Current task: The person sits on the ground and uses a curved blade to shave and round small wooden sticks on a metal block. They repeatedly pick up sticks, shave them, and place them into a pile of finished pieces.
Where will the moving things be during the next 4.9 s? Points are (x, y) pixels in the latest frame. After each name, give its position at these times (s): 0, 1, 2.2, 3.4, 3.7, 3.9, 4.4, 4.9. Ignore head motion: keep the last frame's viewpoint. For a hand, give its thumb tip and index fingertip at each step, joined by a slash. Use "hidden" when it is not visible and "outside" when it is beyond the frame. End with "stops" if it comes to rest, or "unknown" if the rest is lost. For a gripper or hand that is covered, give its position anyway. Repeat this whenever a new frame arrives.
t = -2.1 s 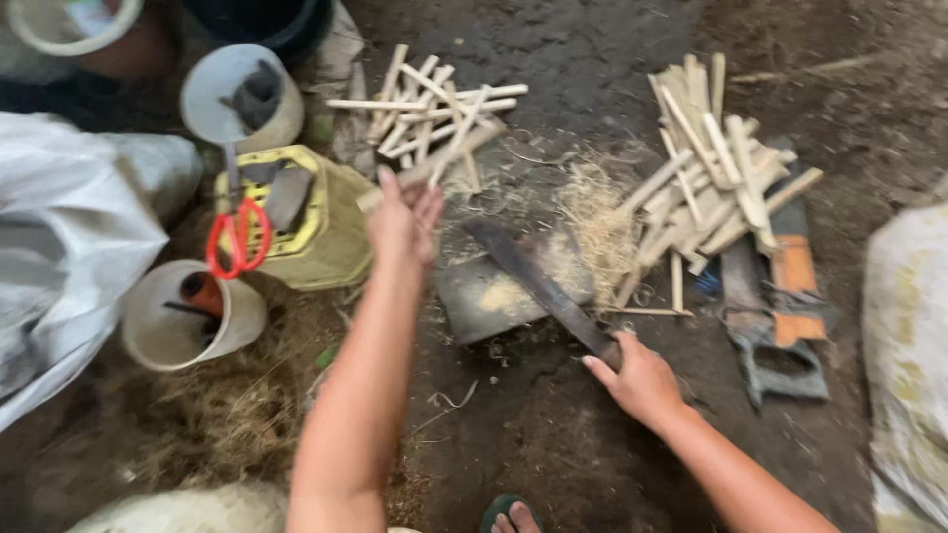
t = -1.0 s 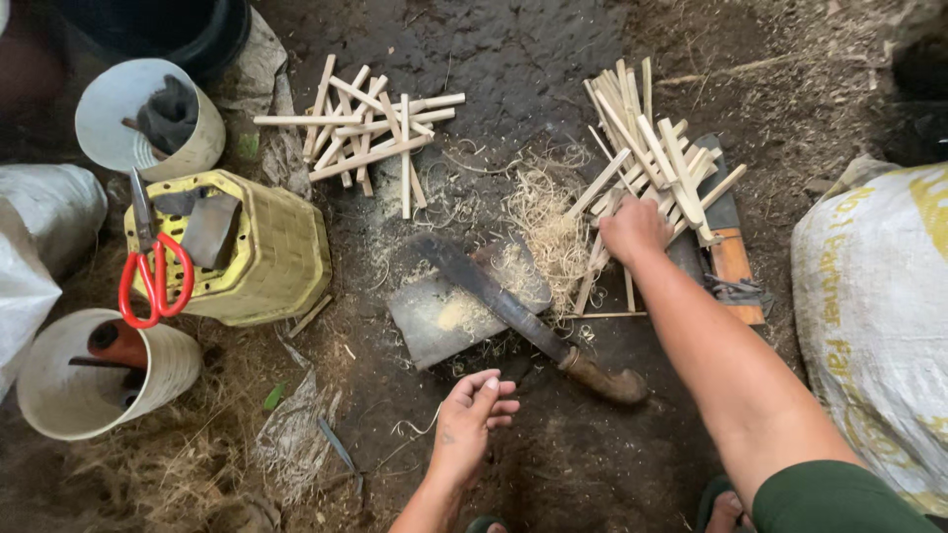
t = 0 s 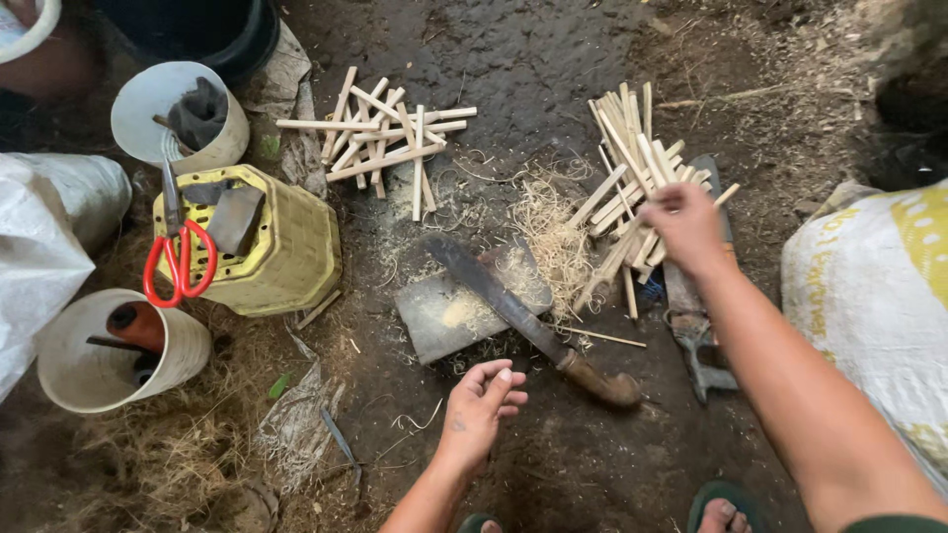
pale wooden stick: (615, 262) (528, 358) (491, 301) (486, 295) (488, 295) (481, 293) (481, 306) (486, 302)
left hand: (505, 371)/(509, 363) (492, 406)/(473, 361) (483, 310)/(473, 295) (491, 298)/(481, 285) (491, 299)/(480, 286) (477, 302)/(468, 287) (468, 320)/(460, 305) (478, 311)/(468, 296)
right hand: (648, 208)/(662, 194) (593, 310)/(586, 313) (556, 389)/(554, 387) (544, 352)/(546, 379) (544, 357)/(550, 373) (550, 358)/(550, 384) (548, 366)/(551, 380) (544, 357)/(551, 377)

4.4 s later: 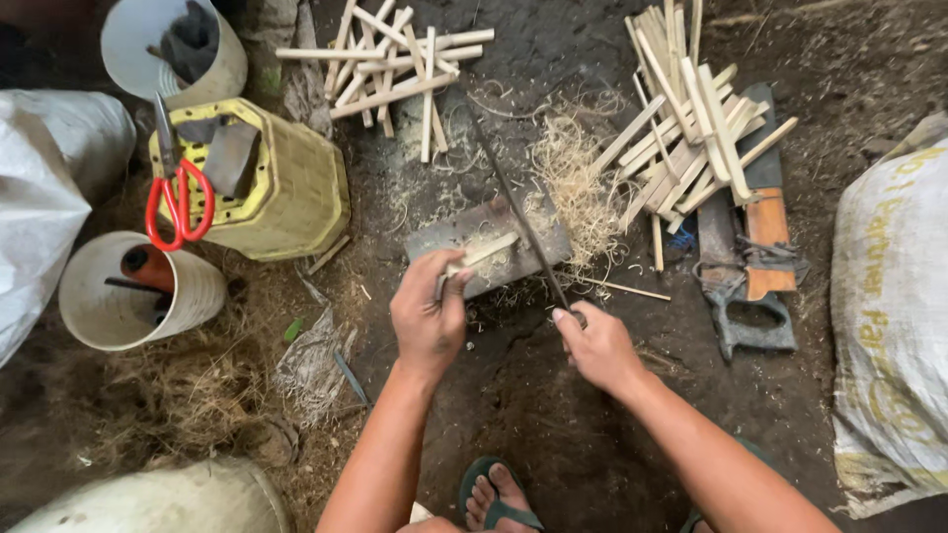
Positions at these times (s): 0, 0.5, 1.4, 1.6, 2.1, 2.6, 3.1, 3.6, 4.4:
curved machete with wooden handle: (536, 249) (531, 245) (463, 254) (466, 245) (455, 245) (503, 263) (451, 276) (525, 272) (468, 278)
pale wooden stick: (480, 255) (485, 250) (490, 260) (492, 257) (494, 249) (482, 269) (488, 270) (485, 264) (496, 265)
left hand: (465, 270)/(456, 254) (476, 260)/(464, 244) (470, 296)/(459, 282) (467, 292)/(458, 280) (453, 296)/(451, 281) (457, 293)/(447, 281) (454, 297)/(449, 287) (461, 300)/(450, 289) (463, 305)/(459, 291)
right hand: (558, 316)/(562, 329) (555, 306)/(562, 326) (525, 323)/(535, 340) (529, 319)/(540, 335) (522, 326)/(538, 338) (532, 321)/(550, 338) (533, 339)/(541, 348) (550, 324)/(560, 339) (552, 335)/(568, 348)

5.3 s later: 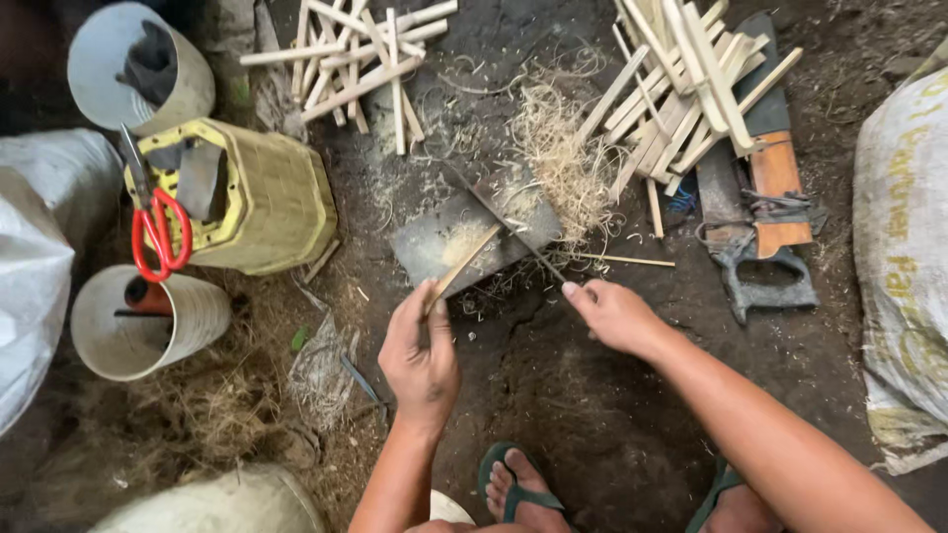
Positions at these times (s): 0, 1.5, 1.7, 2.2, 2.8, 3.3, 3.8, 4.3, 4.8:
curved machete with wooden handle: (518, 237) (521, 249) (517, 257) (520, 260) (517, 241) (523, 247) (500, 233) (521, 223) (523, 241)
left hand: (439, 305)/(424, 280) (444, 304)/(432, 286) (450, 313)/(446, 291) (445, 310)/(453, 293) (441, 324)/(450, 297) (441, 315)/(440, 291) (436, 312)/(434, 292) (430, 307)/(431, 291) (444, 310)/(448, 291)
right hand: (567, 287)/(585, 306) (546, 302)/(564, 323) (548, 297)/(566, 324) (549, 301)/(564, 330) (540, 288)/(559, 309) (553, 286)/(572, 310) (553, 291)/(576, 312) (563, 285)/(585, 313) (569, 290)/(591, 317)

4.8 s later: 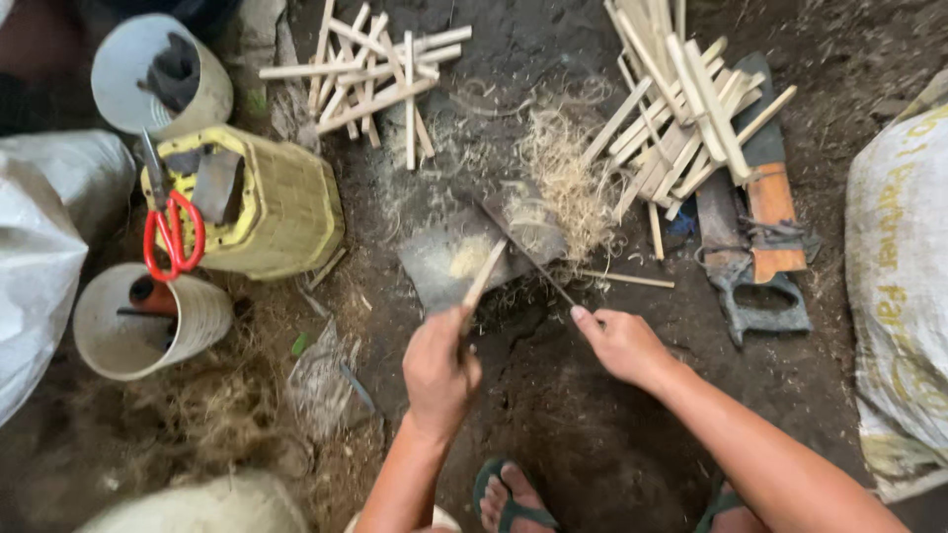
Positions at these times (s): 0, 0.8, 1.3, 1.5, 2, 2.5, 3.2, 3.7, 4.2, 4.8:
curved machete with wooden handle: (530, 259) (532, 271) (479, 296) (523, 256) (523, 270) (491, 295) (479, 298) (494, 299) (480, 308) (499, 311)
left hand: (455, 321)/(461, 302) (460, 315)/(456, 318) (453, 308)/(443, 306) (448, 312)/(434, 298) (447, 312)/(436, 296) (466, 323)/(456, 315) (462, 323)/(455, 314) (464, 324)/(458, 313) (463, 334)/(462, 324) (461, 339)/(462, 327)
right hand: (575, 309)/(595, 337) (559, 326)/(572, 344) (545, 345)/(557, 360) (564, 312)/(583, 340) (566, 325)/(585, 350) (539, 343)/(554, 365) (539, 345)/(560, 363) (553, 343)/(568, 357) (546, 345)/(568, 361) (554, 336)/(564, 352)

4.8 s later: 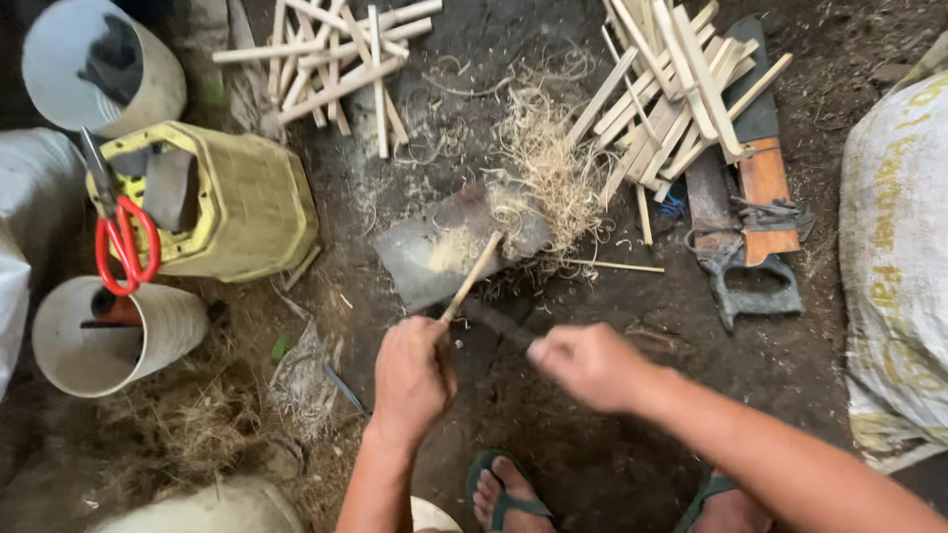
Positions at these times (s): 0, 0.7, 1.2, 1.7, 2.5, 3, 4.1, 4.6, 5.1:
curved machete with wooden handle: (481, 314) (527, 227) (449, 287) (486, 275) (412, 312) (433, 310) (517, 261) (507, 251) (480, 268)
pale wooden stick: (468, 281) (461, 287) (468, 284) (468, 287) (472, 285) (476, 281) (468, 281) (458, 288) (448, 279)
left hand: (442, 348)/(442, 338) (430, 321)/(417, 311) (442, 331)/(431, 328) (446, 331)/(434, 326) (454, 337)/(442, 333) (450, 336)/(440, 334) (434, 328)/(432, 320) (423, 323)/(425, 315) (403, 313)/(414, 305)
right hand: (540, 338)/(551, 351) (573, 300)/(575, 328) (528, 338)/(549, 343) (536, 322)/(562, 330) (527, 364)/(548, 363) (525, 362)/(539, 369) (547, 311)/(571, 329) (555, 306)/(575, 328) (547, 310)/(563, 329)

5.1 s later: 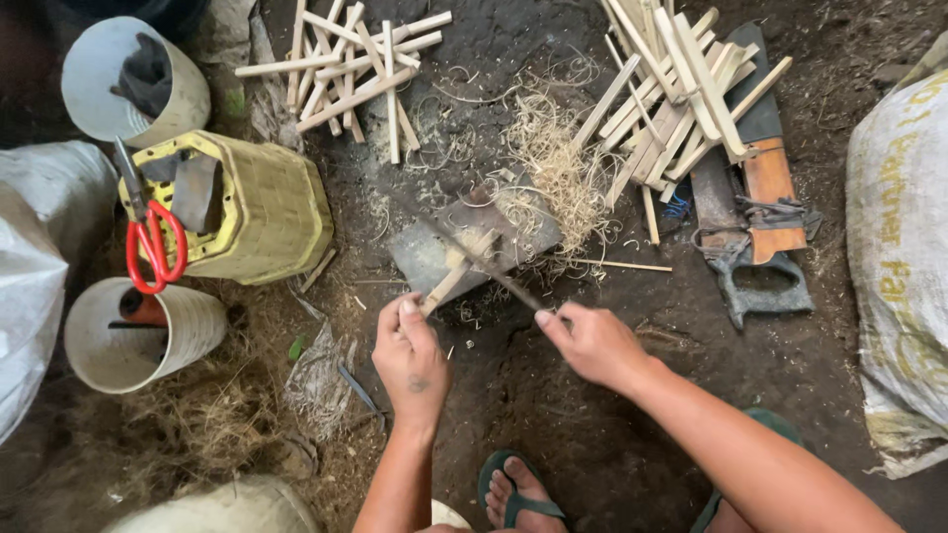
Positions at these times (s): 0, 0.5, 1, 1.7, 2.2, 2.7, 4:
curved machete with wooden handle: (486, 266) (518, 243) (496, 232) (490, 228) (492, 217) (489, 216) (479, 215)
pale wooden stick: (455, 275) (444, 267) (430, 237) (443, 248) (437, 247) (429, 251) (427, 255)
left hand: (411, 308)/(421, 300) (416, 295)/(419, 274) (395, 230)/(394, 259) (434, 238)/(431, 254) (416, 247)/(417, 256) (406, 250)/(408, 252) (415, 253)/(412, 262)
right hand: (551, 308)/(567, 327) (567, 302)/(576, 340) (527, 291)/(540, 323) (528, 280)/(536, 313) (530, 285)/(534, 321) (526, 275)/(533, 307) (513, 263)/(528, 302)

